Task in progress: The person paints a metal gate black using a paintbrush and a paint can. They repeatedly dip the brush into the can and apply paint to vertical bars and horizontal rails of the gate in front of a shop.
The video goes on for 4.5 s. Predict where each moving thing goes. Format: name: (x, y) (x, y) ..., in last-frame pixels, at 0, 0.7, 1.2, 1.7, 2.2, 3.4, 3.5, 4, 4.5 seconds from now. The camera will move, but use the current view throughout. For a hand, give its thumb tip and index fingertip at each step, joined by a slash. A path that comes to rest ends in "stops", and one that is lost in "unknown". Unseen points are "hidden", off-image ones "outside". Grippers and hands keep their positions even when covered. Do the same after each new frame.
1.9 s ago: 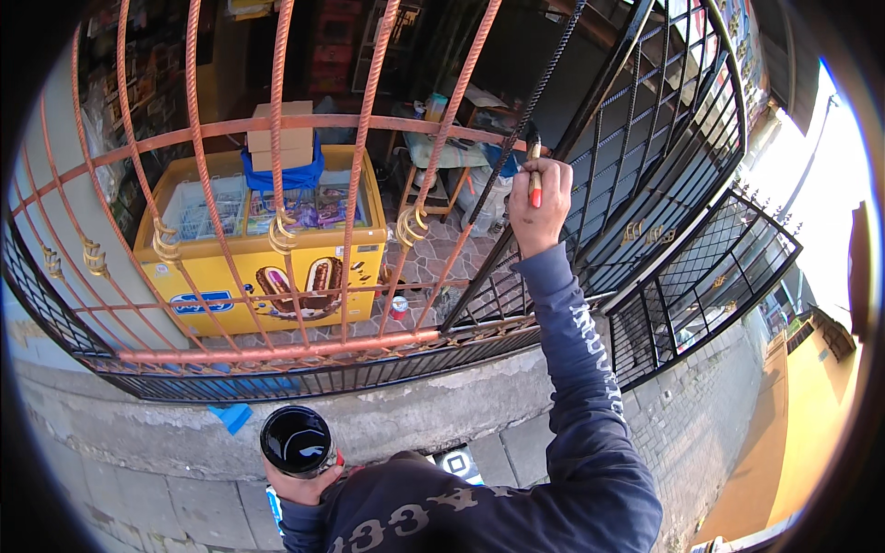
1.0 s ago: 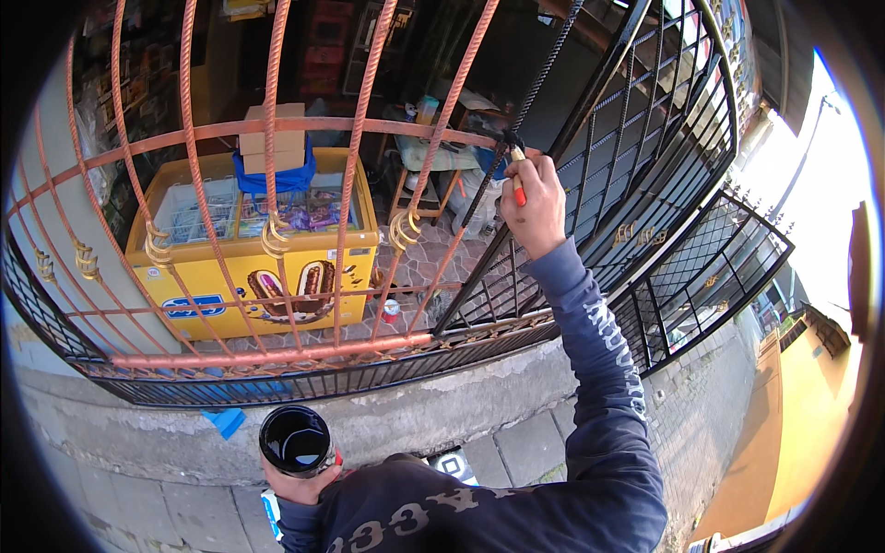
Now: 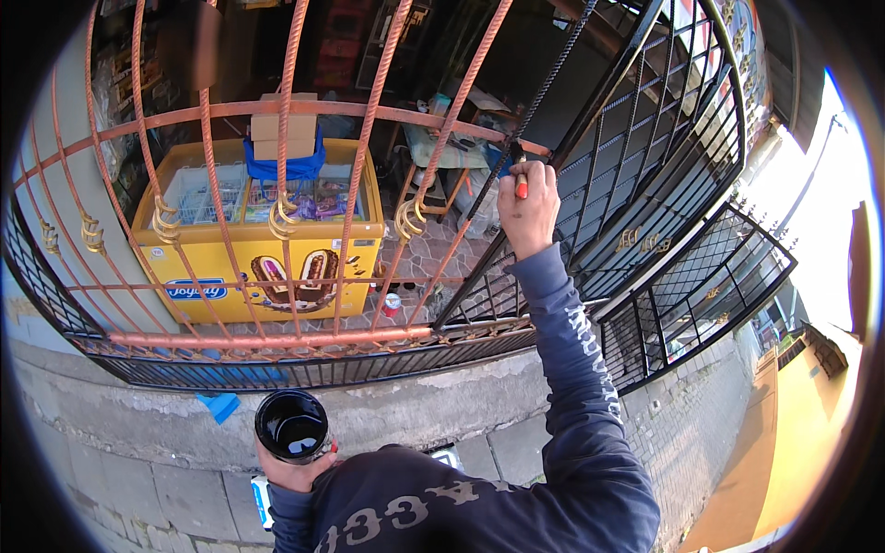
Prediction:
red-tipped wooden paintbrush: (520, 166) (519, 185) (471, 175) (470, 169) (491, 197) (513, 216) (521, 220) (511, 223) (500, 234)
open can of black paint: (293, 429) (291, 438) (293, 433) (278, 435) (276, 428) (327, 424) (332, 427) (353, 429) (365, 442)
left hand: (334, 457)/(275, 409) (332, 465)/(273, 418) (328, 460)/(278, 413) (313, 461)/(264, 414) (309, 453)/(265, 408) (367, 450)/(312, 403) (373, 450)/(314, 405) (397, 454)/(337, 409) (410, 463)/(346, 422)
right hand: (506, 176)/(515, 169) (496, 196)/(501, 189) (456, 188)/(465, 177) (440, 186)/(456, 172) (482, 210)/(488, 205) (510, 227)/(517, 222) (512, 229)/(519, 224) (509, 232)/(515, 228) (499, 245)/(505, 239)

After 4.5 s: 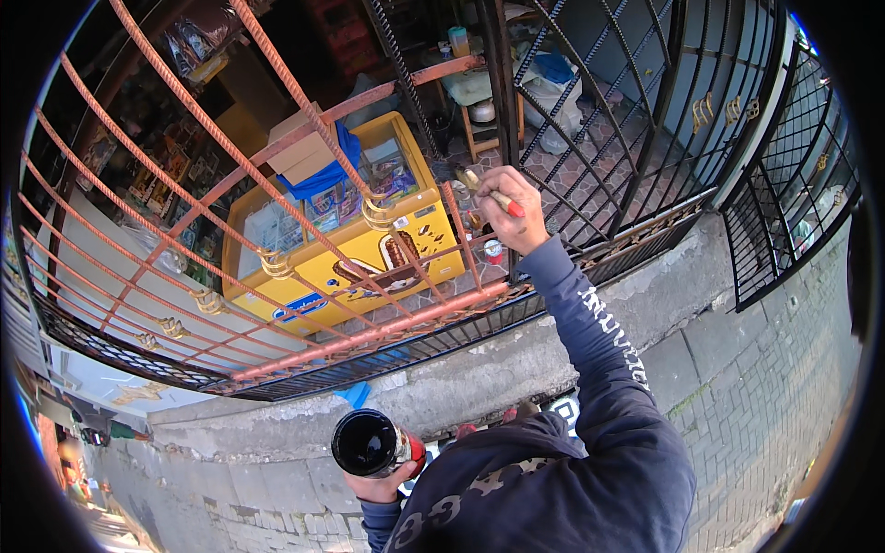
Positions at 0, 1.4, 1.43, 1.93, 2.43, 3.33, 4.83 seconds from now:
red-tipped wooden paintbrush: (478, 187) (448, 369) (433, 382) (313, 421) (281, 405) (308, 421) (329, 405)
open can of black paint: (373, 445) (384, 391) (381, 392) (328, 410) (310, 411) (322, 401) (340, 392)
left hand: (415, 464)/(361, 427) (411, 417)/(345, 374) (407, 416)/(342, 374) (353, 422)/(293, 391) (336, 425)/(273, 401) (351, 420)/(290, 388) (364, 417)/(308, 375)
right hand: (486, 200)/(484, 191) (471, 380)/(478, 354) (451, 392)/(455, 371) (322, 424)/(309, 420) (285, 414)/(278, 398) (322, 426)/(306, 421) (349, 424)/(333, 415)

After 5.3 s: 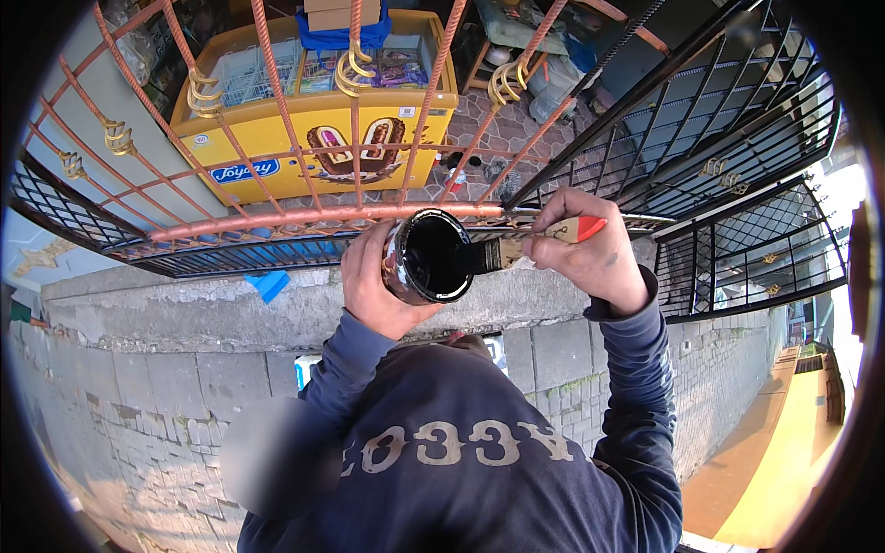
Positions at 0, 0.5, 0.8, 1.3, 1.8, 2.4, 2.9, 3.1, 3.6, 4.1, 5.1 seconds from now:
red-tipped wooden paintbrush: (526, 243) (565, 238) (595, 229) (611, 246) (599, 223) (652, 89) (652, 83) (643, 83) (655, 89) (656, 79) (648, 75)
open can of black paint: (429, 257) (466, 243) (490, 234) (510, 231) (469, 231) (444, 272) (452, 269) (453, 272) (444, 272) (448, 275) (444, 286)
left hand: (442, 296)/(390, 220) (478, 282)/(430, 209) (499, 280)/(461, 199) (516, 275)/(481, 193) (494, 278)/(437, 202) (473, 312)/(421, 249) (477, 309)/(433, 249) (479, 310)/(434, 250) (473, 314)/(421, 250) (477, 314)/(422, 252) (477, 325)/(416, 263)
right hand: (527, 248)/(536, 231) (574, 241)/(580, 229) (603, 232)/(606, 223) (619, 259)/(627, 250) (622, 228)/(611, 220) (629, 112)/(643, 97) (627, 99)/(641, 91) (623, 98)/(636, 91) (637, 104)/(652, 98) (651, 90)/(657, 83) (649, 89)/(650, 83)

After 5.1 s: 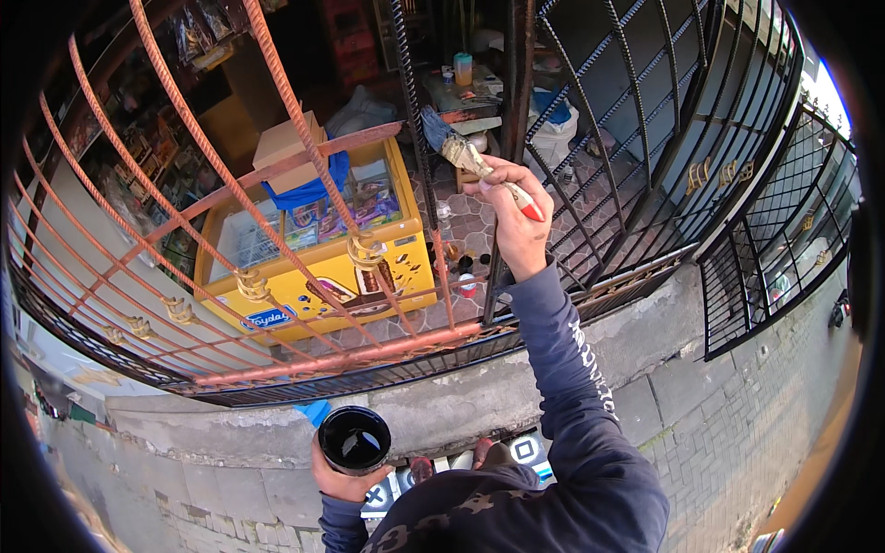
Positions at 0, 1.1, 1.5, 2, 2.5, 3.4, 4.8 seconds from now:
red-tipped wooden paintbrush: (478, 165) (490, 158) (495, 154) (459, 178) (461, 177) (469, 183) (477, 157)
left hand: (390, 469)/(329, 425) (400, 467)/(345, 422) (398, 466)/(344, 421) (391, 467)/(337, 423) (394, 466)/(337, 421) (401, 467)/(347, 422) (407, 467)/(353, 421)
right hand: (488, 181)/(485, 174) (503, 166)/(498, 162) (498, 177)/(499, 167) (454, 222)/(450, 212) (459, 226)/(455, 213) (462, 230)/(453, 221) (490, 164)/(482, 159)

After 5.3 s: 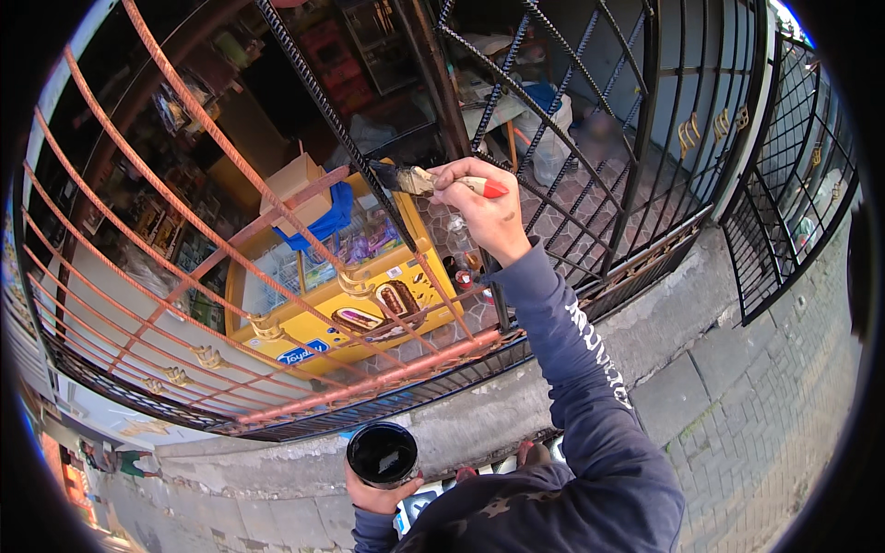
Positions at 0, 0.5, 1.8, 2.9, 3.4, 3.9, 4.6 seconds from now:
red-tipped wooden paintbrush: (434, 182) (448, 196) (431, 282) (466, 262) (463, 267) (467, 267) (454, 275)
open can of black paint: (383, 455) (393, 452) (337, 475) (365, 473) (379, 485) stops
left hand: (422, 481)/(369, 442) (430, 475)/(375, 437) (358, 503)/(324, 458) (400, 503)/(363, 459) (419, 511)/(378, 470) (425, 511)/(384, 471) (427, 507)/(386, 470)
right hand: (439, 187)/(431, 185) (461, 205)/(457, 202) (436, 292)/(434, 284) (469, 275)/(465, 269) (481, 269)/(478, 263) (480, 272)/(476, 263) (454, 288)/(449, 282)

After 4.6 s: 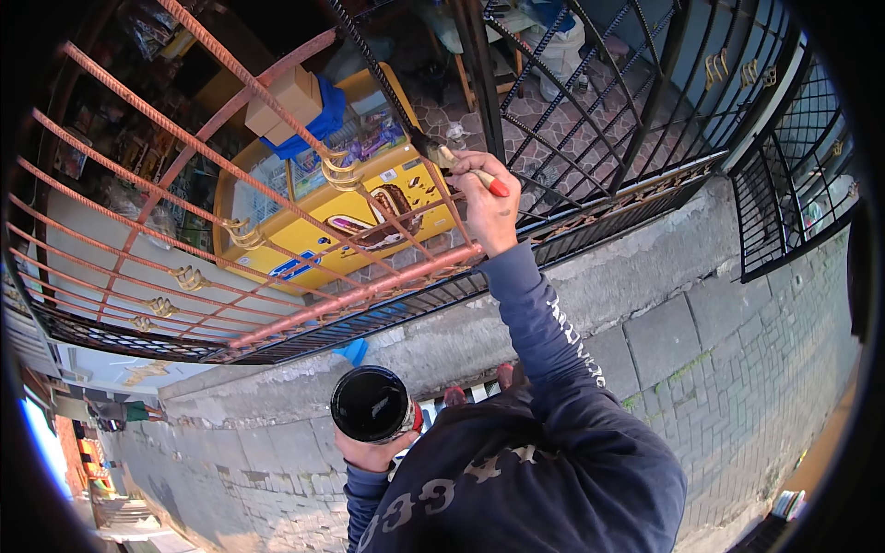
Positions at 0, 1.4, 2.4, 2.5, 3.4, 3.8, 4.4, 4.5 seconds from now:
red-tipped wooden paintbrush: (456, 162) (425, 176) (420, 188) (424, 181) (449, 170) (417, 190) (414, 190) (451, 166)
open can of black paint: (373, 405) (366, 404) (361, 406) (360, 408) (364, 401) (368, 396) (355, 396) (346, 397)
left hand: (420, 435)/(375, 391) (412, 433)/(358, 387) (406, 434)/(356, 390) (406, 436)/(356, 392) (409, 425)/(358, 383) (413, 424)/(359, 381) (396, 425)/(347, 382) (387, 425)/(338, 382)
right hand: (457, 176)/(450, 169) (418, 205)/(415, 196) (415, 211)/(411, 199) (415, 213)/(411, 201) (436, 195)/(435, 187) (423, 206)/(420, 198) (416, 212)/(409, 206) (442, 188)/(439, 180)

